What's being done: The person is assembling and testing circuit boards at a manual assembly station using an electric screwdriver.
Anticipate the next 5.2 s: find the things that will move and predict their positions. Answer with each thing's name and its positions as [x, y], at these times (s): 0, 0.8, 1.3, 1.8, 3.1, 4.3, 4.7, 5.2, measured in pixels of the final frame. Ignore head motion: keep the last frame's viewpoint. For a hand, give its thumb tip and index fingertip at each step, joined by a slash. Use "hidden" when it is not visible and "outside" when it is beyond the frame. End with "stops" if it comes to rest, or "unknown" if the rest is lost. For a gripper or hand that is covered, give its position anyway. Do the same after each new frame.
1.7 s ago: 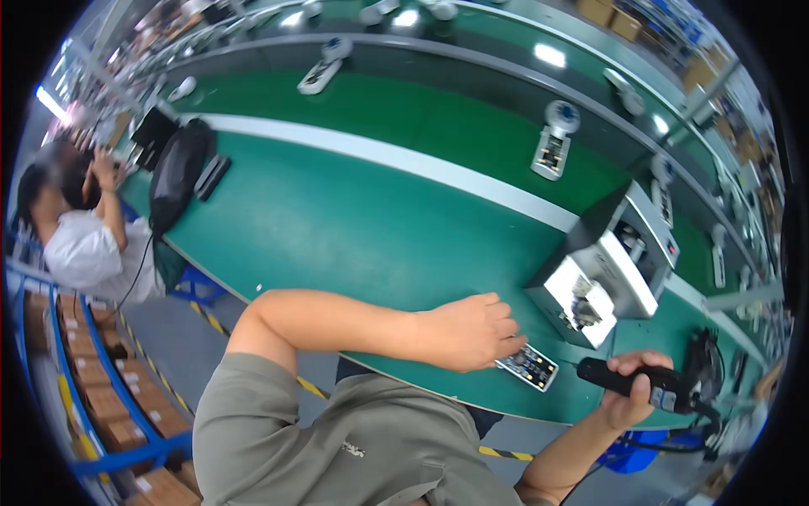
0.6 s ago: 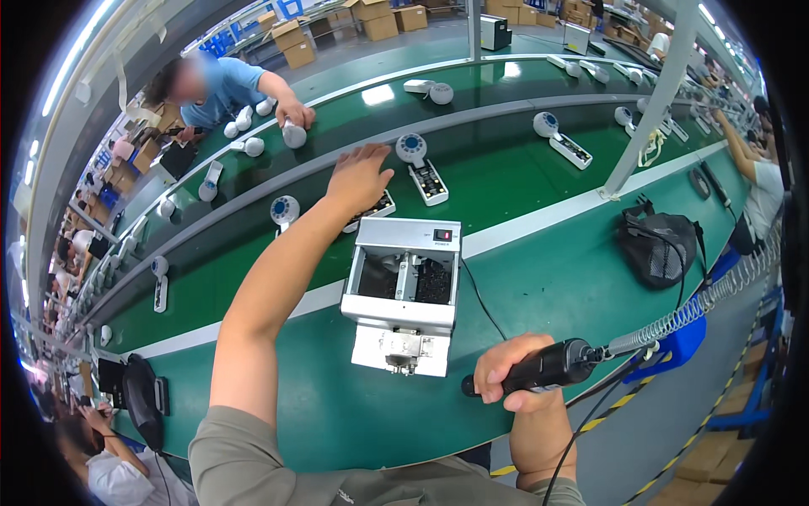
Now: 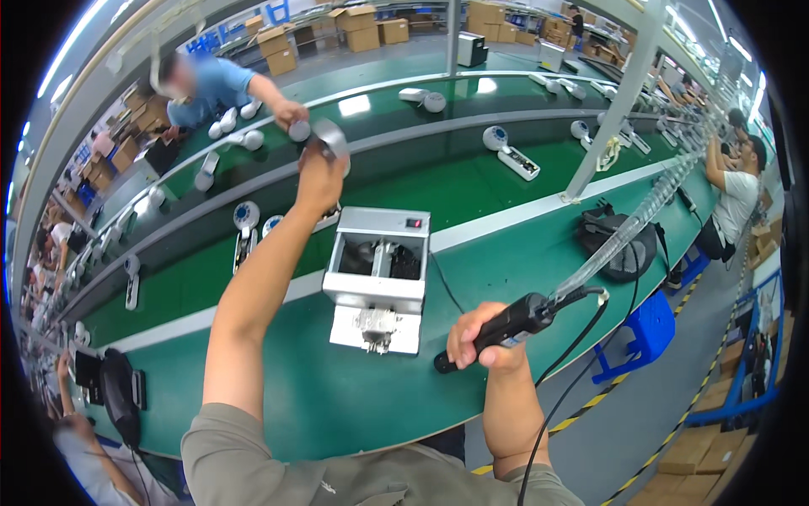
black electric screwdriver: [497, 331] [408, 355] [365, 370] [354, 363] [399, 368] [391, 342] [415, 349] [435, 367]
white handheld fan with exposed circuit board: [326, 149] [365, 400] [363, 394] [364, 393] [365, 394] [362, 392] [362, 394] [368, 391]
left hand: [340, 160]/[328, 140] [365, 402]/[368, 376] [363, 394]/[362, 385] [362, 394]/[363, 386] [363, 395]/[363, 384] [360, 394]/[358, 388] [360, 394]/[359, 388] [359, 402]/[360, 386]
right hand: [483, 361]/[470, 335] [409, 361]/[399, 319] [375, 377]/[357, 340] [358, 374]/[351, 347] [429, 383]/[386, 340] [422, 351]/[376, 313] [456, 351]/[397, 310] [461, 371]/[431, 335]

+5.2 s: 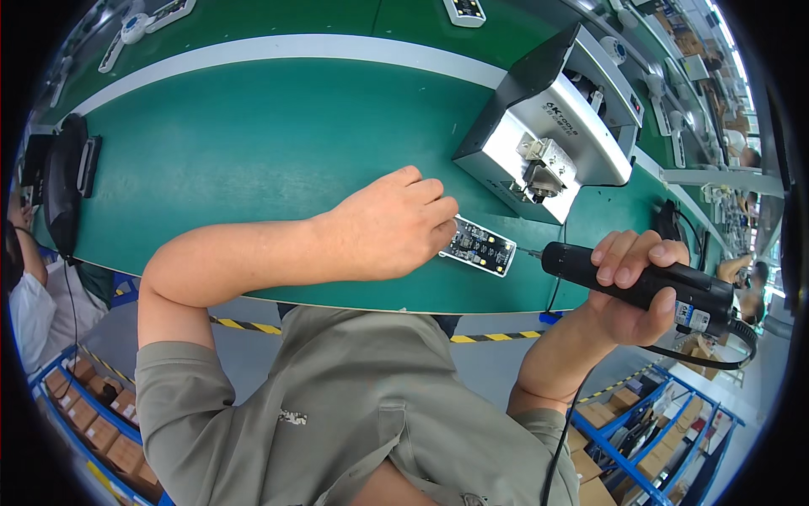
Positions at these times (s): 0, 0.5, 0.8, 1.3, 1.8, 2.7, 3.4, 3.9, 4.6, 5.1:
black electric screwdriver: [638, 281] [629, 272] [630, 275] [633, 320] [627, 322] [628, 343] [615, 358] [637, 320] [611, 320] [665, 301]
white handheld fan with exposed circuit board: [471, 243] [473, 242] [471, 243] [475, 266] [475, 266] [459, 295] [467, 302] [465, 250] stops
left hand: [427, 244]/[440, 224] [424, 244]/[440, 224] [424, 242]/[441, 223] [467, 264]/[476, 244] [467, 263]/[466, 253] [480, 256]/[465, 242] [479, 274]/[464, 255] [438, 253]/[452, 225] [431, 246]/[439, 226] [428, 247]/[442, 224]
right hand: [666, 304]/[662, 251] [649, 290]/[637, 254] [657, 301]/[652, 257] [673, 379]/[685, 315] [663, 380]/[675, 310] [678, 397]/[680, 348] [651, 405]/[654, 359] [657, 365]/[667, 303] [614, 355]/[626, 310] [692, 344]/[697, 289]

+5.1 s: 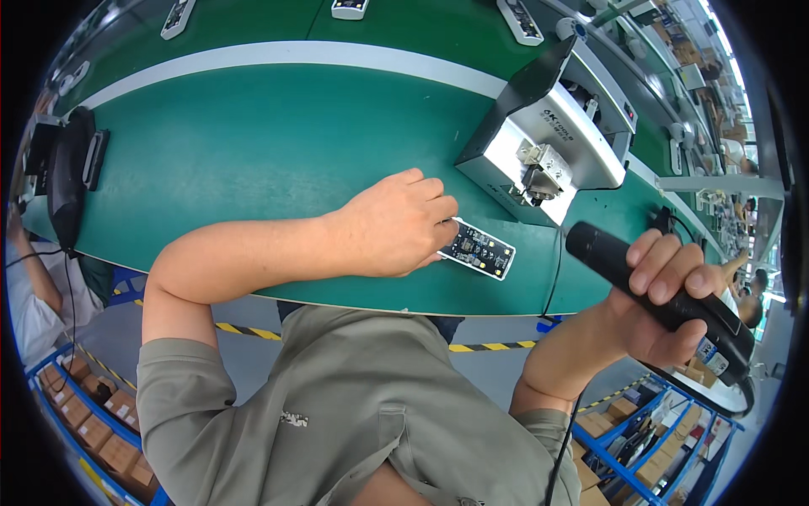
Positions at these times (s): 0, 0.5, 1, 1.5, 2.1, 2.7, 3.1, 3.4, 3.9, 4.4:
black electric screwdriver: [660, 291] [654, 248] [650, 271] [593, 283] [574, 281] [624, 285] [617, 267] [614, 264] [611, 266] [677, 289]
white handheld fan with exposed circuit board: [470, 247] [470, 242] [467, 247] [464, 243] [458, 241] [403, 239] outside [194, 11] stops
white handheld fan with exposed circuit board: [517, 16] [517, 16] [517, 16] [517, 16] [517, 16] [517, 16] [517, 16] [517, 16] outside [457, 125]
left hand: [430, 249]/[444, 227] [440, 246]/[438, 230] [434, 250]/[445, 227] [436, 249]/[445, 227] [439, 242]/[440, 232] [396, 205]/[403, 192] [258, 26]/outside outside outside [406, 139]/[426, 86]
right hand: [688, 331]/[690, 277] [680, 297]/[674, 231] [692, 330]/[700, 246] [617, 327]/[613, 259] [580, 335]/[584, 265] [652, 299]/[647, 256] [629, 260]/[624, 232] [628, 259]/[623, 230] [614, 260]/[614, 234] [691, 307]/[695, 258]

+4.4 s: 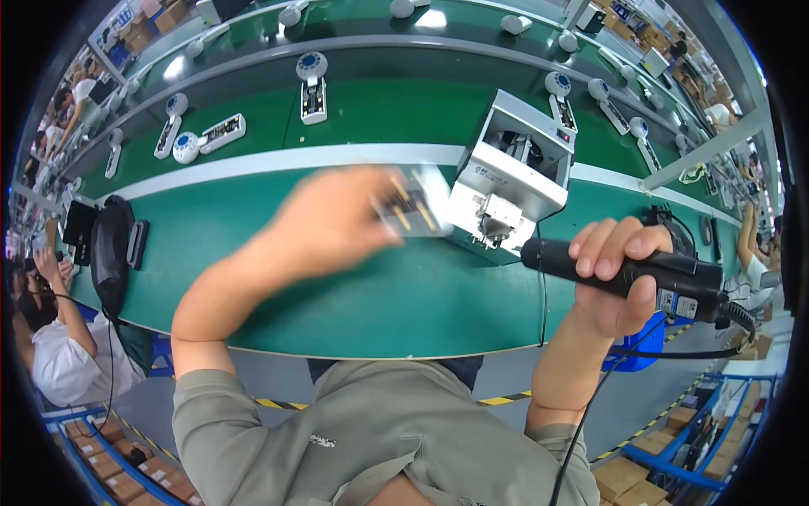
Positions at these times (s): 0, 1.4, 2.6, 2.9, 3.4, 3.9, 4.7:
black electric screwdriver: [622, 272] [490, 255] [561, 273] [558, 277] [554, 269] [568, 246] [484, 298]
white handheld fan with exposed circuit board: [404, 202] [441, 295] [440, 295] [439, 296] stops
left hand: [379, 220]/[386, 176] [415, 294]/[415, 286] [410, 305]/[416, 284] [409, 306]/[417, 285] [409, 303]/[415, 283] [409, 305]/[415, 285] [417, 292]/[412, 289]
right hand: [641, 283]/[633, 237] [497, 284]/[483, 237] [591, 286]/[568, 239] [582, 285]/[562, 250] [576, 282]/[560, 244] [595, 274]/[575, 217] [496, 336]/[488, 284]

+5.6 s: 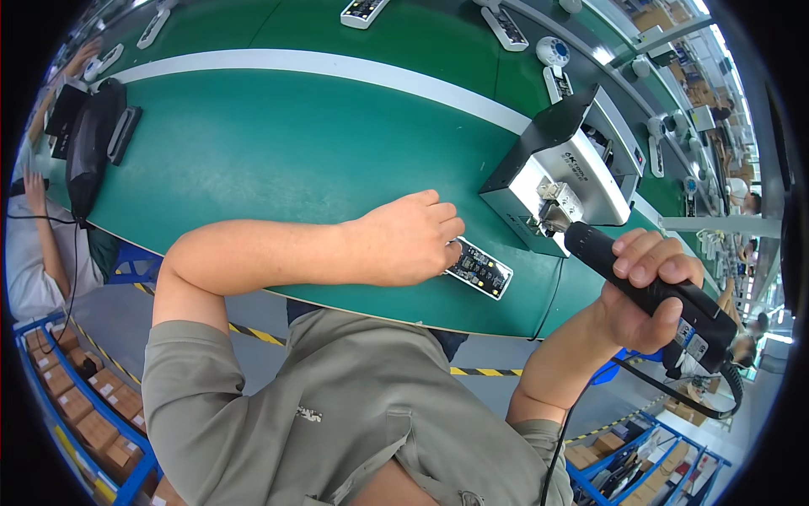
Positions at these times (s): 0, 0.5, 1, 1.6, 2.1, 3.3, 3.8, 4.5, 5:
black electric screwdriver: [651, 286] [619, 313] [610, 329] [600, 326] [614, 294] [609, 287] [645, 308] [650, 281] [615, 278]
white handheld fan with exposed circuit board: [473, 266] [481, 262] [484, 263] [470, 264] [492, 83] [282, 4] stops
white handheld fan with exposed circuit board: [555, 71] [555, 71] [555, 71] [555, 71] [555, 71] outside [517, 297] [503, 276] [501, 272]
left hand: [443, 255]/[440, 245] [433, 264]/[446, 243] [430, 264]/[445, 244] [437, 257]/[444, 240] [440, 96]/[468, 65] outside [461, 264]/[472, 249] [456, 268]/[474, 248] [454, 268]/[471, 249]
right hand: [673, 316]/[673, 263] [638, 342]/[637, 293] [611, 359]/[617, 310] [599, 358]/[608, 316] [624, 293]/[621, 267] [604, 283]/[607, 260] [647, 308]/[653, 271] [654, 294]/[657, 244] [621, 296]/[619, 247]

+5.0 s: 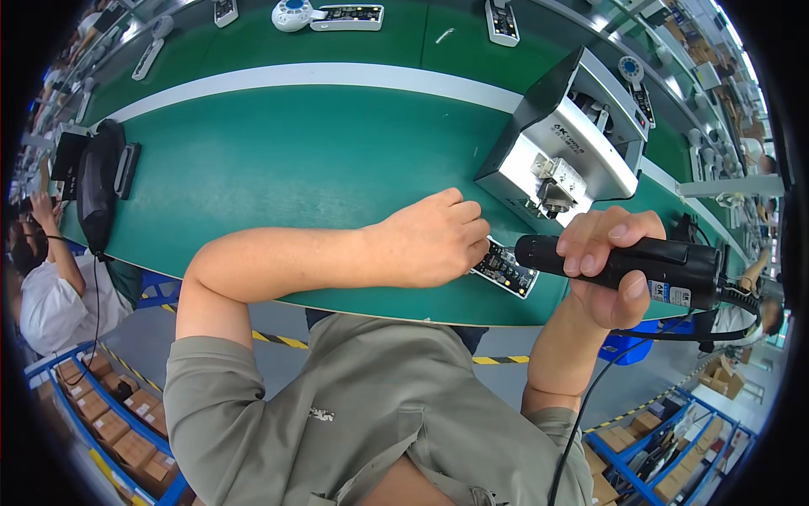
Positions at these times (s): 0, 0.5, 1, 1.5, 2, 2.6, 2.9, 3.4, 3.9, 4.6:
black electric screwdriver: [619, 263] [611, 258] [605, 258] [670, 276] [651, 267] [640, 295] [638, 291] [669, 291] [653, 267] [594, 293]
right hand: [628, 283]/[622, 227] [601, 281]/[605, 235] [587, 274]/[593, 225] [696, 309]/[704, 249] [674, 291]/[670, 232] [651, 312]/[651, 268] [646, 309]/[646, 270] [687, 313]/[688, 266] [668, 305]/[666, 238] [580, 337]/[591, 278]

